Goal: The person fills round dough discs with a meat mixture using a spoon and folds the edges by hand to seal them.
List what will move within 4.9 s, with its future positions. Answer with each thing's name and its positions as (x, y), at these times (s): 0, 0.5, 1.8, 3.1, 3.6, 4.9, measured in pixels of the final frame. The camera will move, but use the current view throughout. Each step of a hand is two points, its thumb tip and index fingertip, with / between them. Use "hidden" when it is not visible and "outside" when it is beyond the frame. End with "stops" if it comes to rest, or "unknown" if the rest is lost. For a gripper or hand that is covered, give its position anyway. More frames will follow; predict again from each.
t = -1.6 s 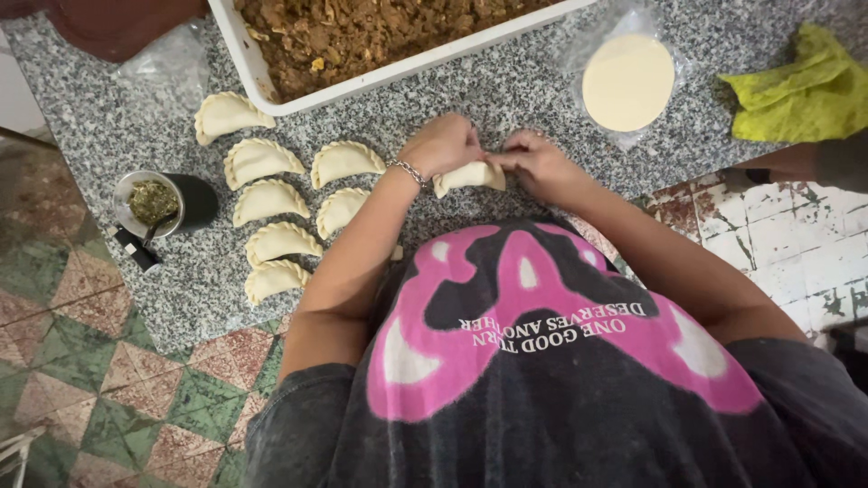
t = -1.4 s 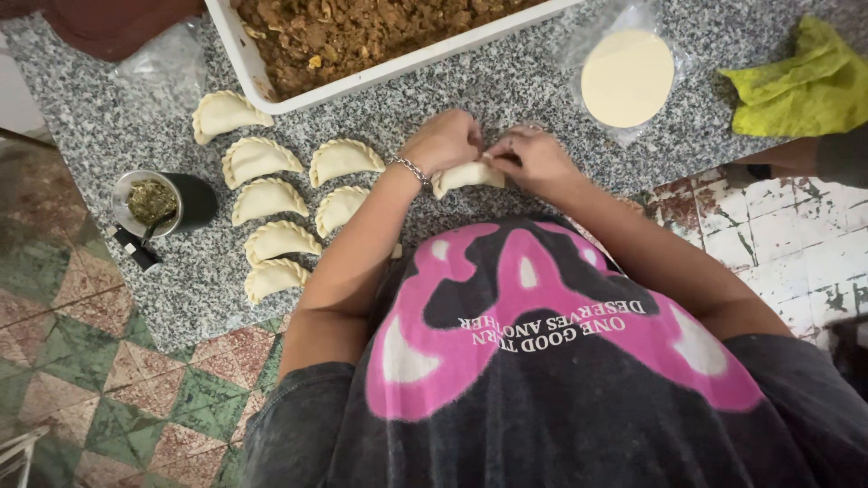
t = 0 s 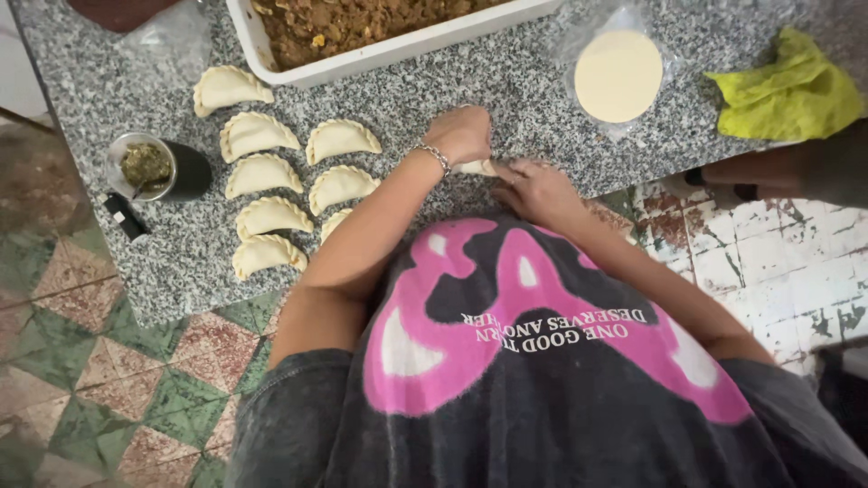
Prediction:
crimped empanada: (475, 167) (461, 159) (525, 174) (419, 116) (392, 106) (432, 89)
clear plastic separator film: (617, 65) (617, 65) (617, 65) (617, 65) (617, 65) (620, 2)
left hand: (485, 151)/(482, 153) (468, 131)/(456, 142) (530, 184)/(504, 163) (229, 198)/(225, 203) (282, 185)/(278, 191) (620, 18)/(603, 32)
right hand: (495, 192)/(494, 172) (484, 200)/(482, 171) (527, 178)/(510, 162) (423, 107)/(430, 103) (401, 104)/(414, 67) (674, 57)/(668, 62)

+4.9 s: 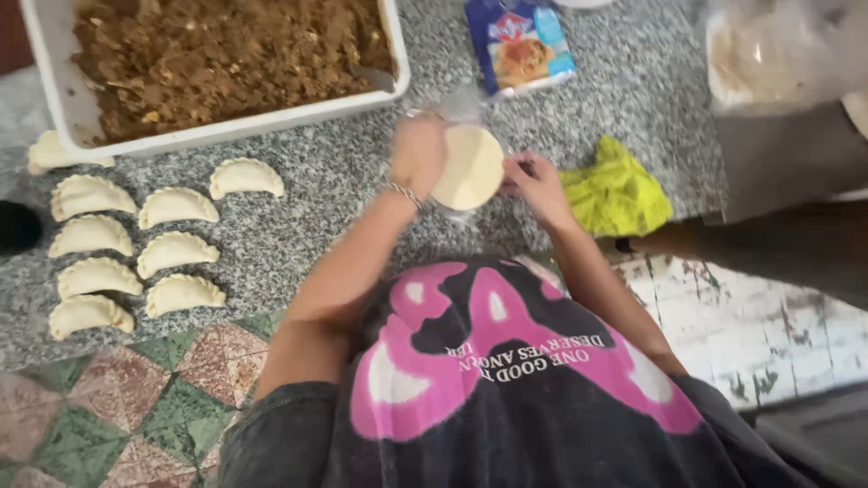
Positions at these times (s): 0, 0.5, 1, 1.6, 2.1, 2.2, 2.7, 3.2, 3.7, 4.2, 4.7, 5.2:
empanada dough wrapper: hidden hidden hidden (433, 141) (430, 149) (429, 149) (431, 146) (433, 149) (404, 160) (379, 144) (464, 170) (411, 159)
stack of dough discs: (467, 167) (474, 179) (466, 173) (437, 149) (432, 156) (432, 155) (436, 153) (442, 155) (450, 159) (469, 150) stops
clear plastic separator film: hidden hidden hidden hidden hidden hidden hidden hidden (401, 167) (371, 147) (467, 162) (406, 159)
left hand: (451, 125)/(443, 133) outside outside (470, 171)/(452, 150) (462, 179)/(461, 171) (461, 179)/(460, 174) (447, 168)/(447, 169) (440, 161)/(444, 160) (361, 144)/(367, 149) (397, 160)/(402, 158) (430, 142)/(407, 133) (442, 172)/(449, 170)
right hand: (508, 160)/(509, 162) (519, 172)/(519, 183) (504, 170)/(507, 173) (472, 161)/(471, 166) (469, 168)/(476, 177) (465, 167)/(473, 175) (461, 167)/(470, 174) (460, 172)/(473, 172) (484, 169)/(495, 168) (500, 147)/(501, 126) (481, 126)/(475, 148) (450, 156)/(452, 153)

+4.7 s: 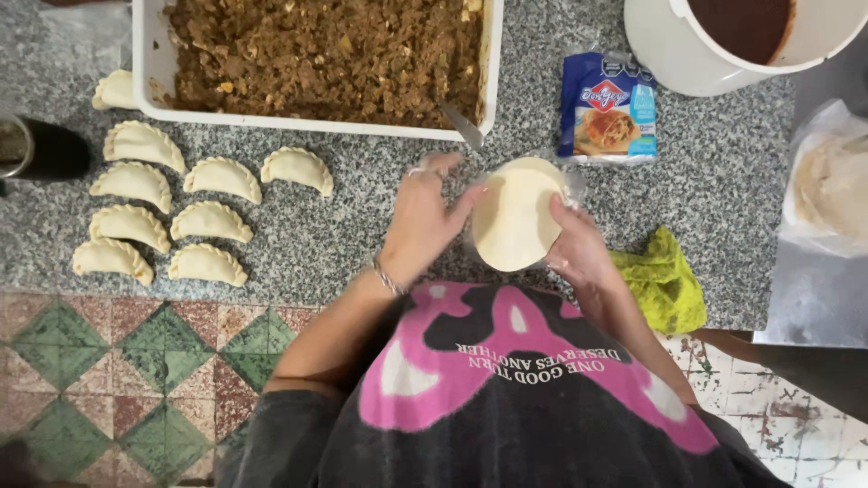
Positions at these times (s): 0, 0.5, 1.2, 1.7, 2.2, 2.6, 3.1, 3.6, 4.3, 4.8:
empanada dough wrapper: (517, 221) (463, 191) (396, 241) (472, 235) (437, 219) (298, 170) (271, 176) (203, 203) (205, 180) (221, 173)
metal spoon: (462, 125) (462, 125) (462, 125) (462, 125) (462, 125) (462, 125) (457, 120) (452, 116) (482, 27) (417, 99)
clear plastic separator film: (522, 214) (459, 189) (380, 228) (214, 14) outside hidden hidden hidden hidden hidden
left hand: (493, 188)/(468, 167) (493, 217)/(500, 215) (355, 233)/(366, 231) outside outside (286, 16)/(317, 31) (197, 117)/(265, 113) (152, 156)/(222, 145) (160, 140)/(223, 129) (166, 134)/(223, 124)
right hand: (547, 181)/(533, 199) (506, 202)/(505, 191) (420, 233)/(415, 231) (504, 236)/(511, 228) (447, 238)/(449, 232) (354, 175)/(356, 161) (332, 130)/(355, 85) (450, 125)/(478, 135) (495, 68)/(505, 75) (442, 113)/(470, 128)

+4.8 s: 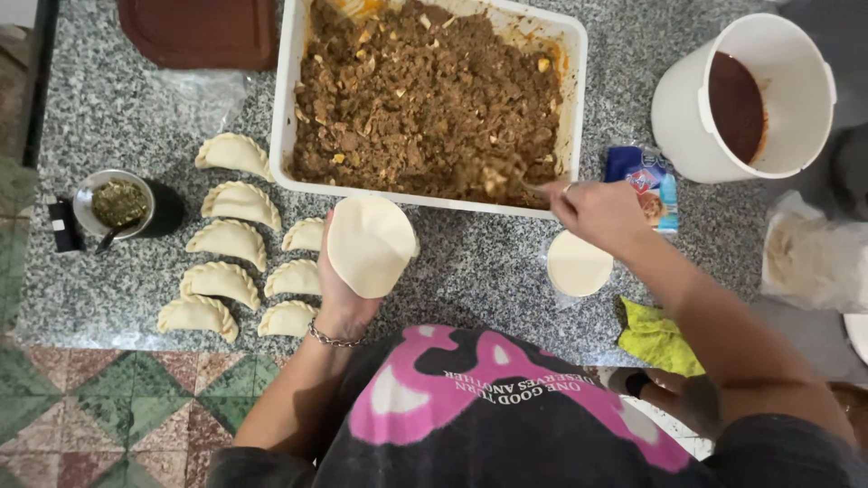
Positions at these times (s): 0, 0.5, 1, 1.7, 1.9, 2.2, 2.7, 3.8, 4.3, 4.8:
empanada dough wrapper: (370, 245) (368, 240) (382, 134) (438, 120) (440, 117) (438, 117) (430, 119) (442, 111) (434, 124) (430, 143)
metal spoon: (526, 184) (535, 194) (517, 165) (458, 144) (468, 147) (458, 140) (466, 139) (464, 160) (491, 149) (548, 193)
left hand: (330, 212)/(372, 202) (326, 211)/(365, 199) (349, 119)/(377, 105) (395, 102)/(421, 92) (396, 96)/(423, 88) (395, 92)/(424, 88) (396, 95)/(428, 89) (402, 99)/(430, 89) (392, 98)/(430, 85) (385, 113)/(424, 99)
right hand: (550, 198)/(571, 211) (562, 205)/(552, 200) (543, 179)/(531, 166) (491, 204)/(475, 175) (495, 199)/(480, 169) (494, 201)/(476, 170) (500, 196)/(485, 167) (505, 211)/(488, 183) (540, 188)/(523, 166) (571, 230)/(563, 204)

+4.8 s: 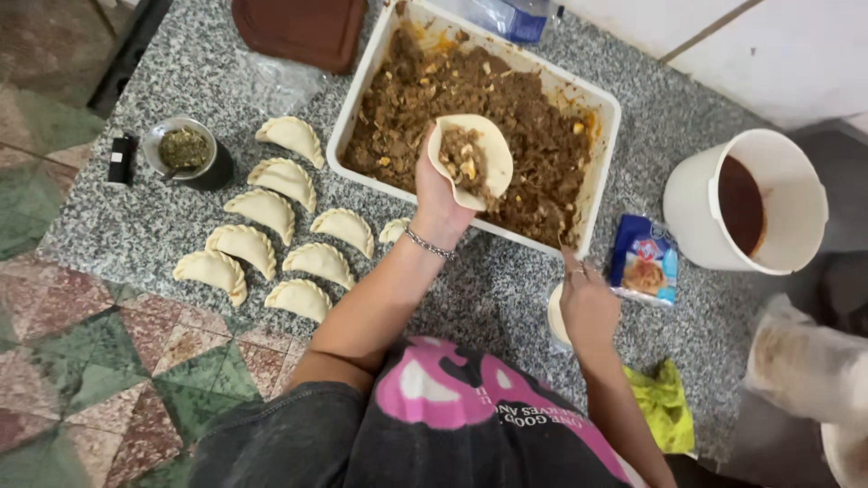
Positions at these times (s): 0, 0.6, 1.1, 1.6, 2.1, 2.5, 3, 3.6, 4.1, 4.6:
empanada dough wrapper: (469, 160) (478, 133) (477, 123) (468, 188) (494, 286) (531, 334) (588, 336) (541, 321) (502, 308) (486, 297)
metal spoon: (560, 233) (526, 202) (525, 198) (548, 226) (563, 258) stops
left hand: (439, 124)/(472, 123) (464, 83)/(497, 85) (460, 66)/(494, 67) (443, 145)/(481, 140) (464, 256)/(500, 248) (495, 305)/(530, 289) (563, 352)/(572, 317) (515, 369)/(512, 366) (476, 343)/(466, 335) (441, 329)/(441, 328)
right hand: (575, 270)/(572, 245) (555, 265)/(543, 239) (551, 254)/(541, 232) (559, 247)/(556, 250) (518, 324)/(588, 305) (558, 378)/(595, 343) (612, 317)/(599, 309) (553, 288)/(540, 281) (529, 282)/(514, 275) (522, 284)/(510, 270)

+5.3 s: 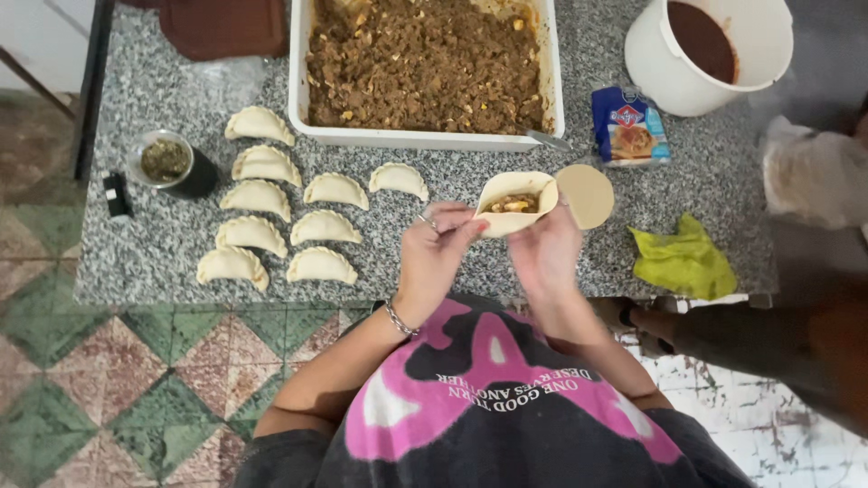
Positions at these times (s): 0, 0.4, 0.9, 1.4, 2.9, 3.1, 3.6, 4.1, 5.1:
empanada dough wrapper: (515, 203) (544, 235) (585, 245) (598, 262) (488, 239) (473, 242) (471, 242) stops
left hand: (489, 227)/(480, 218) (521, 235)/(518, 232) (570, 246)/(569, 245) (596, 260)/(590, 254) (495, 214)/(489, 208) (483, 210)/(486, 203) (478, 201)/(486, 197) (486, 217)/(482, 218) (487, 224)/(487, 226)
right hand: (552, 184)/(540, 180) (577, 231)/(591, 203) (615, 249)/(602, 212) (608, 246)/(604, 240) (499, 225)/(497, 218) (491, 226)/(487, 226) (481, 214)/(486, 209) (488, 225)/(489, 216) (492, 240)/(494, 228)

